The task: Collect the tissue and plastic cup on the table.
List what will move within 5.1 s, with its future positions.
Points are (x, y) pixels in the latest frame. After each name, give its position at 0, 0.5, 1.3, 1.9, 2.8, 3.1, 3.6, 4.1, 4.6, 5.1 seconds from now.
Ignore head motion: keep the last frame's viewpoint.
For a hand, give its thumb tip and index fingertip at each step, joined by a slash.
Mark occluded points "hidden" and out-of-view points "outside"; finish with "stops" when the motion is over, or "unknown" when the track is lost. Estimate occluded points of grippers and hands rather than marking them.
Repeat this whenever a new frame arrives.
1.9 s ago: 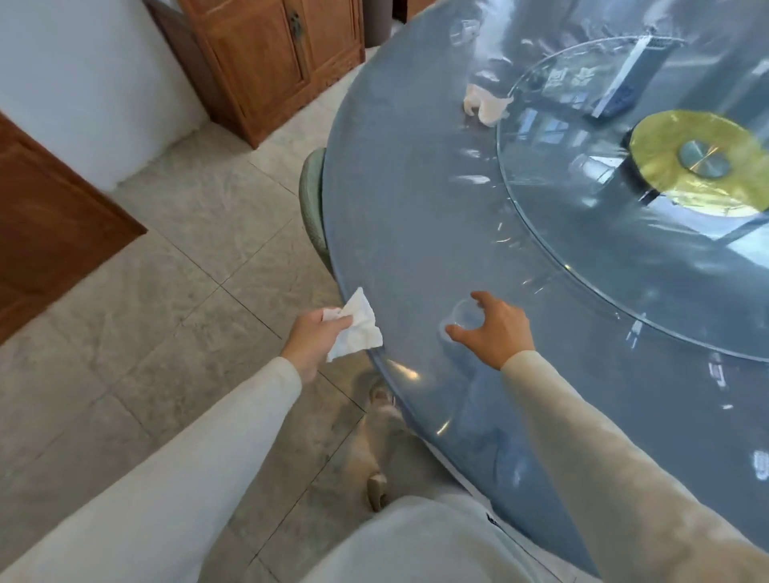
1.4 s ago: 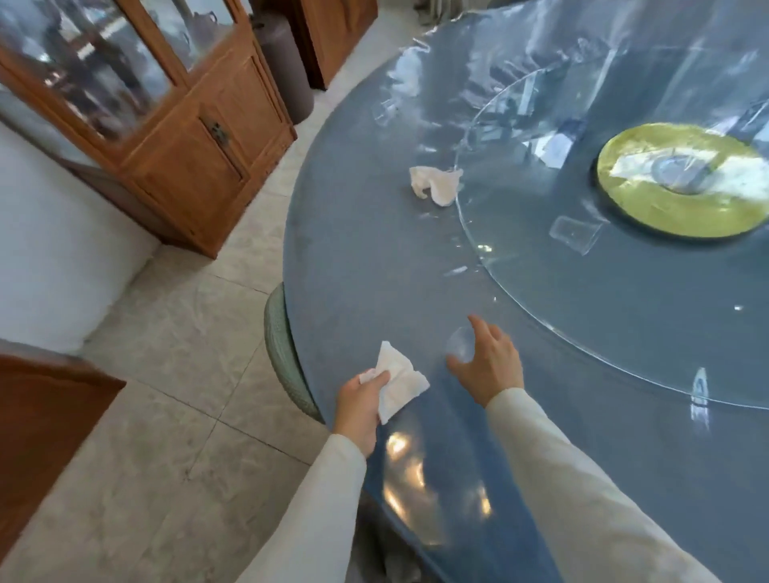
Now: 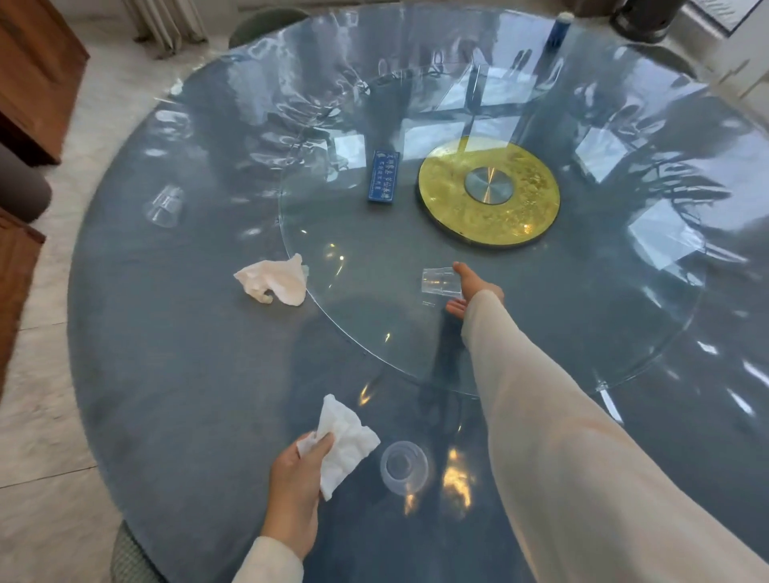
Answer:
white tissue: (344, 441) (337, 441) (330, 504) (231, 560) (1, 513) (54, 401) (125, 312) (140, 261) (129, 236) (71, 240)
crumpled pinkish tissue: (274, 280) (274, 280) (274, 280) (274, 280) (274, 280) (274, 280) (274, 280) (274, 275) (153, 241) (105, 247)
clear plastic cup: (404, 466) (404, 466) (403, 495) (312, 493) (129, 432) (151, 353) (167, 337) stops
clear plastic cup: (441, 282) (415, 355) hidden hidden hidden hidden hidden hidden hidden hidden
left hand: (331, 436)/(336, 429) (326, 437)/(331, 432) (320, 501)/(324, 492) (216, 565)/(224, 551) outside (37, 397)/(54, 390) (115, 305)/(129, 306) (134, 248)/(149, 256) (131, 234)/(150, 243) (87, 242)/(108, 245)
right hand: (451, 260)/(463, 287) (414, 376)/(438, 344) (397, 533)/(410, 475) (298, 539)/(319, 476) (70, 468)/(131, 413) (113, 370)/(155, 336) (111, 355)/(184, 323) (223, 271)/(248, 282) (117, 244)/(125, 247) (75, 243)/(79, 244)

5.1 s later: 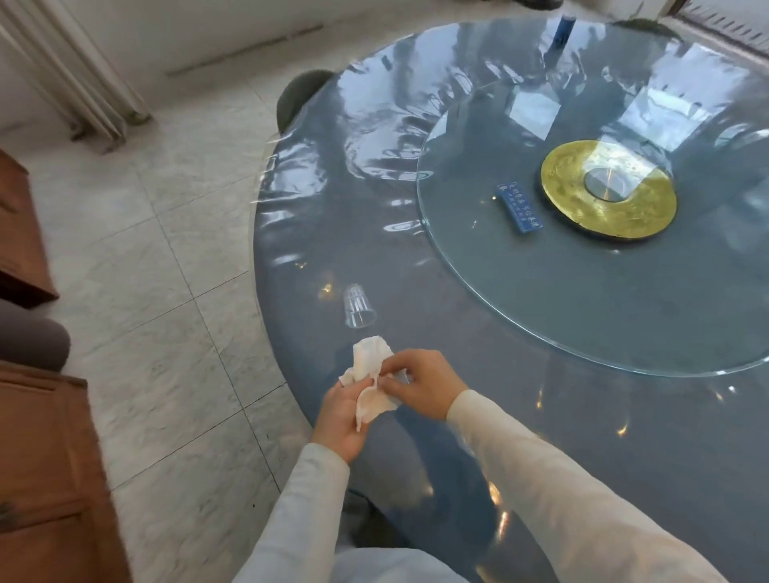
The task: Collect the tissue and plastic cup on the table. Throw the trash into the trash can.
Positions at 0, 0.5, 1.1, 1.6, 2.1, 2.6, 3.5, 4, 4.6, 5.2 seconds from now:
white tissue: (356, 380) (296, 399) (354, 378) (422, 414) (417, 432) (367, 456) outside outside (56, 75) (164, 12)
clear plastic cup: (476, 436) (476, 436) (476, 436) (476, 436) (473, 439) (440, 424) (72, 311) (77, 175) (118, 68) (200, 10)
clear plastic cup: (358, 307) (358, 307) (399, 310) (500, 429) hidden hidden hidden hidden hidden hidden
left hand: (380, 375)/(387, 369) (302, 399)/(297, 393) (361, 378)/(355, 373) (426, 413)/(420, 404) (417, 423)/(416, 421) (371, 465)/(369, 447) outside outside (57, 76)/(59, 70) (160, 9)/(167, 12)
right hand: (384, 381)/(379, 380) (337, 315)/(381, 306) (393, 324)/(420, 305) (481, 449)/(500, 405) (468, 461)/(481, 423) (437, 456)/(449, 408) (4, 341)/(68, 288) (34, 179)/(77, 155) (82, 52)/(119, 44) outside

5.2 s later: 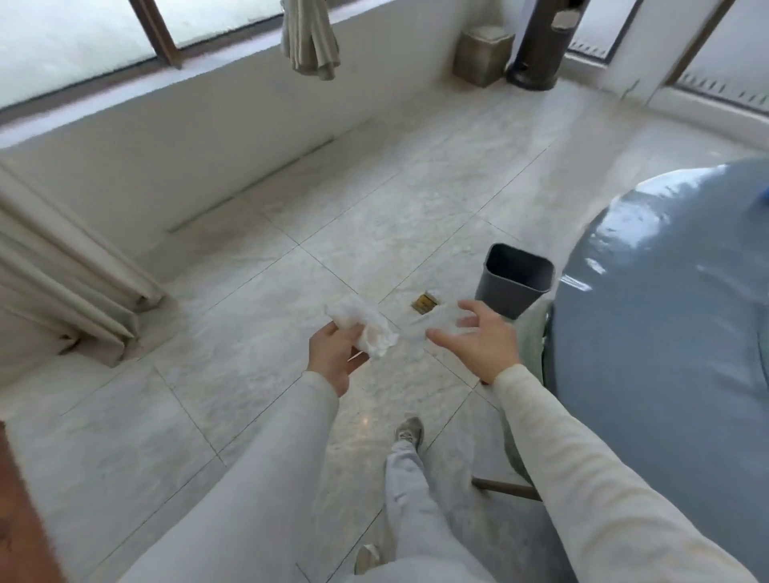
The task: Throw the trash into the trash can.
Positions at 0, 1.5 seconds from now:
white tissue: (365, 327) (520, 201)
clear plastic cup: (437, 322) (540, 223)
left hand: (366, 330)/(363, 320) (517, 202)/(518, 206)
right hand: (428, 326)/(454, 300) (538, 218)/(553, 228)

